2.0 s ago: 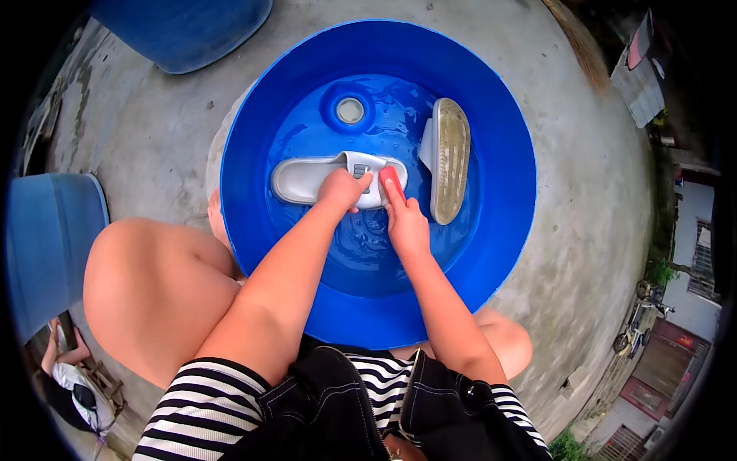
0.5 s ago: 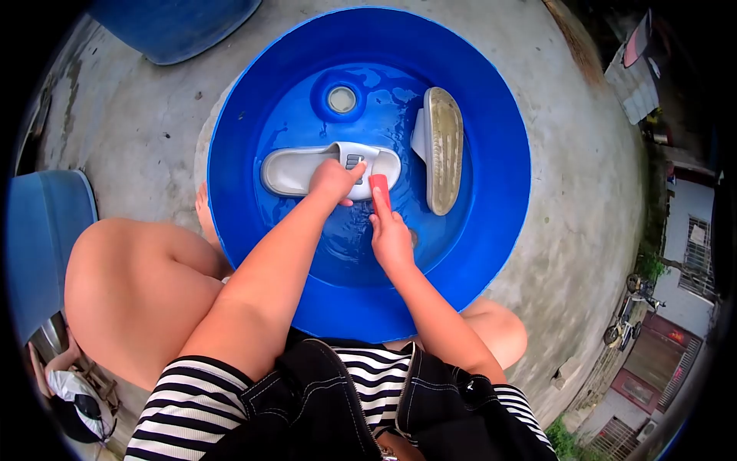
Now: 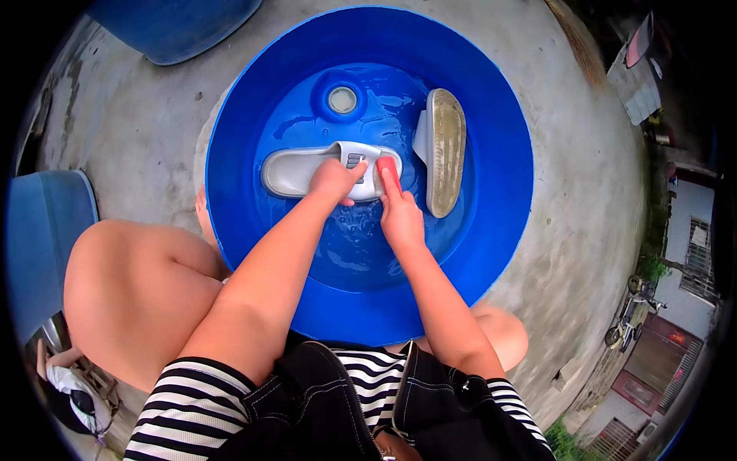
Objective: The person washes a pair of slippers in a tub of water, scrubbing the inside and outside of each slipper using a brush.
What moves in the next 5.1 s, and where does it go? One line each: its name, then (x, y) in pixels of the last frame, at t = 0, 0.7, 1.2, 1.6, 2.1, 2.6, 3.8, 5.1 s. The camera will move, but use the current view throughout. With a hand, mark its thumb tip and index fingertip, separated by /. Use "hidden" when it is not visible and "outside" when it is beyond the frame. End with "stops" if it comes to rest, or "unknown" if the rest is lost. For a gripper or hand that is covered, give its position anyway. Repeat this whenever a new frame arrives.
red scrubbing brush: (389, 177) (386, 188) (395, 166) (395, 170) (404, 173) (370, 189) (357, 204) (378, 149)
right hand: (386, 199)/(387, 169) (383, 206)/(386, 175) (388, 184)/(394, 155) (385, 180)/(404, 155) (402, 182)/(411, 165) (360, 206)/(374, 177) (344, 217)/(370, 183) (371, 170)/(379, 141)

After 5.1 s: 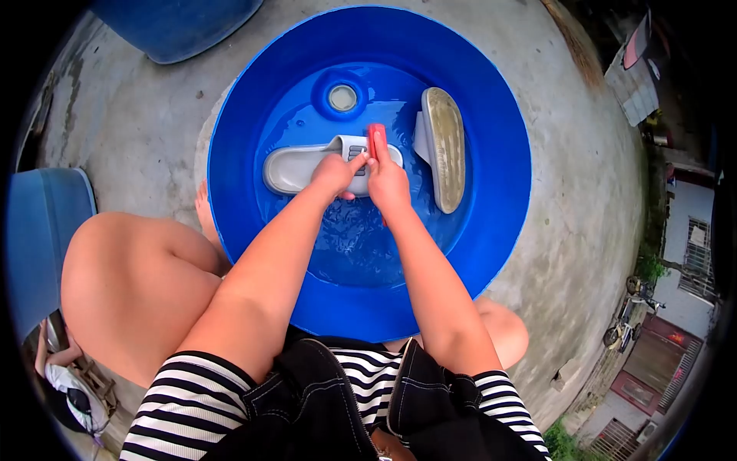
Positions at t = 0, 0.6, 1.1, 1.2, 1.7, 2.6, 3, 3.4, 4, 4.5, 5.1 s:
white slipper with bear print: (333, 168) (334, 168) (336, 168) (335, 167) (335, 168) (335, 168) (334, 166) (334, 166) (337, 166) (355, 155) (376, 189)
red scrubbing brush: (378, 145) (377, 175) (401, 181) (400, 176) (378, 139) (372, 141) (398, 174) (398, 154) (442, 196) (507, 178) (521, 185)
left hand: (366, 156)/(354, 172) (366, 151)/(352, 175) (370, 149)/(357, 171) (370, 145)/(360, 161) (367, 156)/(357, 174) (372, 165)/(360, 173) (369, 157)/(358, 168) (372, 160)/(359, 170) (380, 154)/(367, 156) (388, 190)/(382, 158) (428, 177)/(423, 166)
right hand: (371, 166)/(379, 138) (372, 199)/(373, 169) (401, 198)/(411, 171) (392, 189)/(405, 165) (379, 161)/(378, 140) (378, 157)/(376, 139) (398, 189)/(403, 167) (392, 171)/(403, 149) (447, 219)/(453, 192) (504, 201)/(515, 174) (513, 207)/(526, 182)

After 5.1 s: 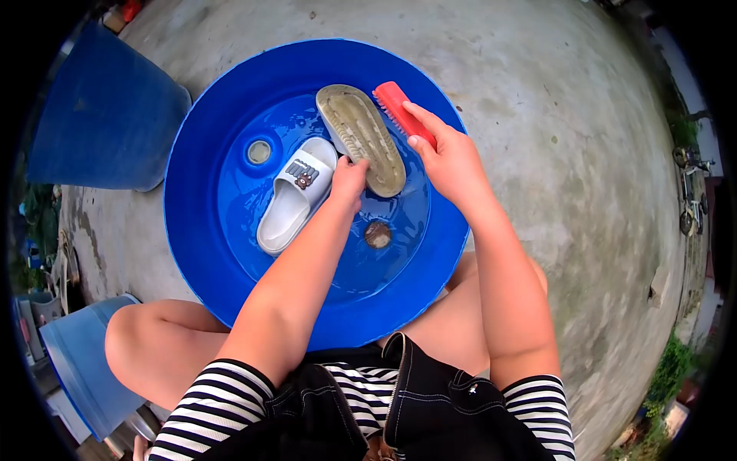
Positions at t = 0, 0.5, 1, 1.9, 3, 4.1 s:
white slipper with bear print: (360, 139) (370, 176) (367, 195) (364, 207) (338, 215) (343, 195)
red scrubbing brush: (403, 113) (412, 117) (428, 132) (428, 149) (361, 151) (378, 136)
left hand: (366, 160)/(362, 153) (347, 222)/(353, 186) (376, 242)/(369, 210) (372, 238)/(355, 233) (336, 164)/(327, 159) (334, 165)/(322, 160)
right hand: (410, 138)/(408, 106) (430, 141)/(419, 115) (445, 155)/(435, 130) (447, 167)/(434, 145) (389, 175)/(370, 150) (392, 161)/(383, 138)

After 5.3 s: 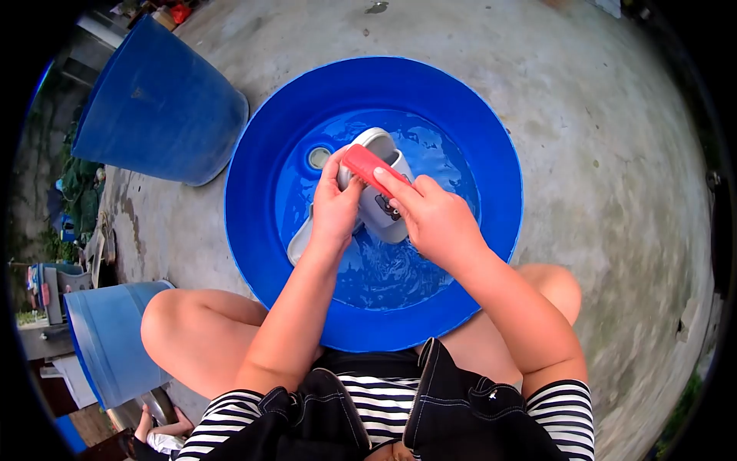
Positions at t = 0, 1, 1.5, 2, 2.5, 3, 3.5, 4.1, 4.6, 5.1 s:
white slipper with bear print: (378, 196) (371, 208) (367, 208) (365, 208) (368, 198) stops
red scrubbing brush: (374, 172) (380, 182) (376, 178) (374, 174) (395, 176) (405, 177) (453, 186) (380, 190) (405, 175) (385, 181)
left hand: (365, 171)/(357, 145) (367, 197)/(360, 178) (368, 191)/(357, 174) (360, 187)/(351, 171) (352, 192)/(345, 180) (347, 198)/(338, 185) (337, 221)/(334, 205) stops
right hand: (403, 201)/(389, 169) (403, 219)/(388, 185) (401, 217)/(384, 183) (394, 206)/(382, 174) (407, 194)/(399, 172) (418, 190)/(410, 173) (452, 195)/(454, 186) (394, 215)/(389, 197) (415, 193)/(409, 180) (399, 207)/(395, 188)

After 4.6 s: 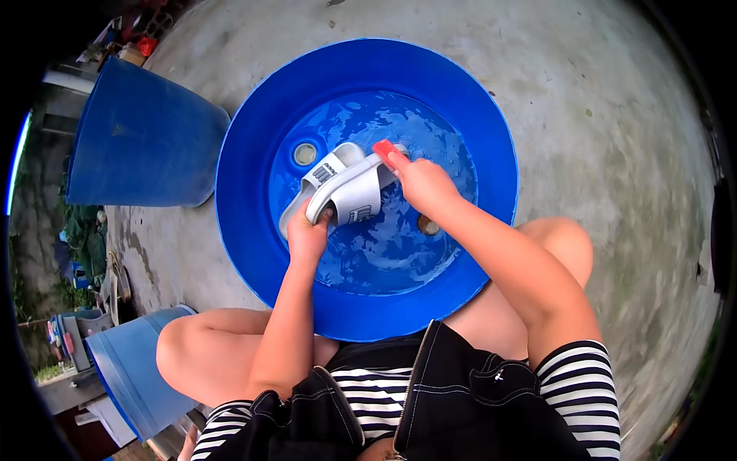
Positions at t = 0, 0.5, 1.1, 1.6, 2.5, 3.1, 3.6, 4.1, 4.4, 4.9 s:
white slipper with bear print: (357, 188) (357, 188) (359, 190) (356, 181) (365, 185) (363, 186) (363, 185) (363, 185) (367, 184) (358, 172)
red scrubbing brush: (390, 157) (372, 166) (358, 176) (389, 163) (419, 158) (406, 174) (389, 179) (402, 168) (439, 142) (422, 111)
left hand: (328, 211)/(322, 197) (330, 215)/(323, 201) (331, 209)/(321, 195) (334, 203)/(325, 193) (330, 192)/(322, 193) (329, 194)/(316, 195) (330, 194)/(319, 195) (329, 198)/(318, 199) (333, 200)/(323, 198) (281, 202)/(315, 199)
right hand: (403, 173)/(396, 160) (390, 189)/(382, 171) (375, 199)/(363, 175) (397, 180)/(391, 159) (426, 183)/(421, 159) (421, 198)/(409, 177) (401, 206)/(391, 183) (412, 191)/(400, 170) (434, 159)/(446, 136) (409, 139)/(424, 105)

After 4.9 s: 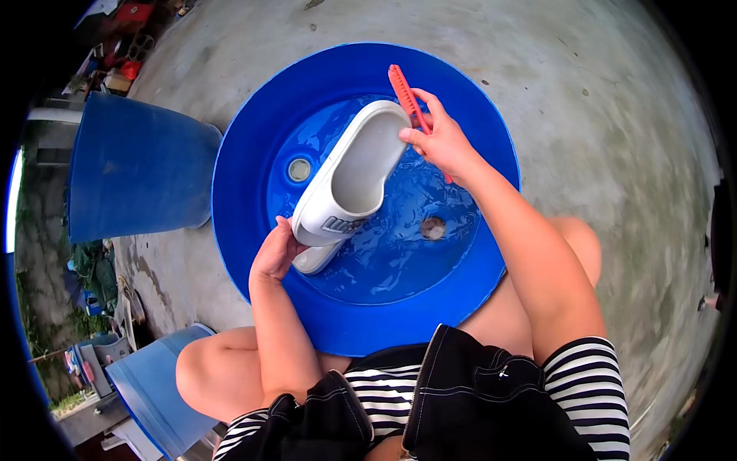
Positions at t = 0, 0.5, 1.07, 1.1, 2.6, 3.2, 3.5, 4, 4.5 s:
white slipper with bear print: (351, 174) (351, 221) (350, 226) (350, 227) (357, 228) (364, 225) (360, 226) (361, 233) (363, 236)
red scrubbing brush: (410, 104) (401, 144) (347, 179) (348, 178) (365, 165) (364, 162) (396, 153) (364, 171) (357, 179)
left hand: (275, 214)/(312, 206) (352, 199)/(336, 188) (340, 200)/(326, 189) (341, 200)/(327, 189) (356, 207)/(343, 197) stops
right hand: (400, 134)/(412, 97) (409, 158)/(410, 135) (372, 197)/(354, 177) (370, 201)/(351, 180) (378, 184)/(364, 165) (378, 183)/(363, 161) (408, 170)/(399, 152) (378, 190)/(365, 170) (375, 196)/(361, 178)

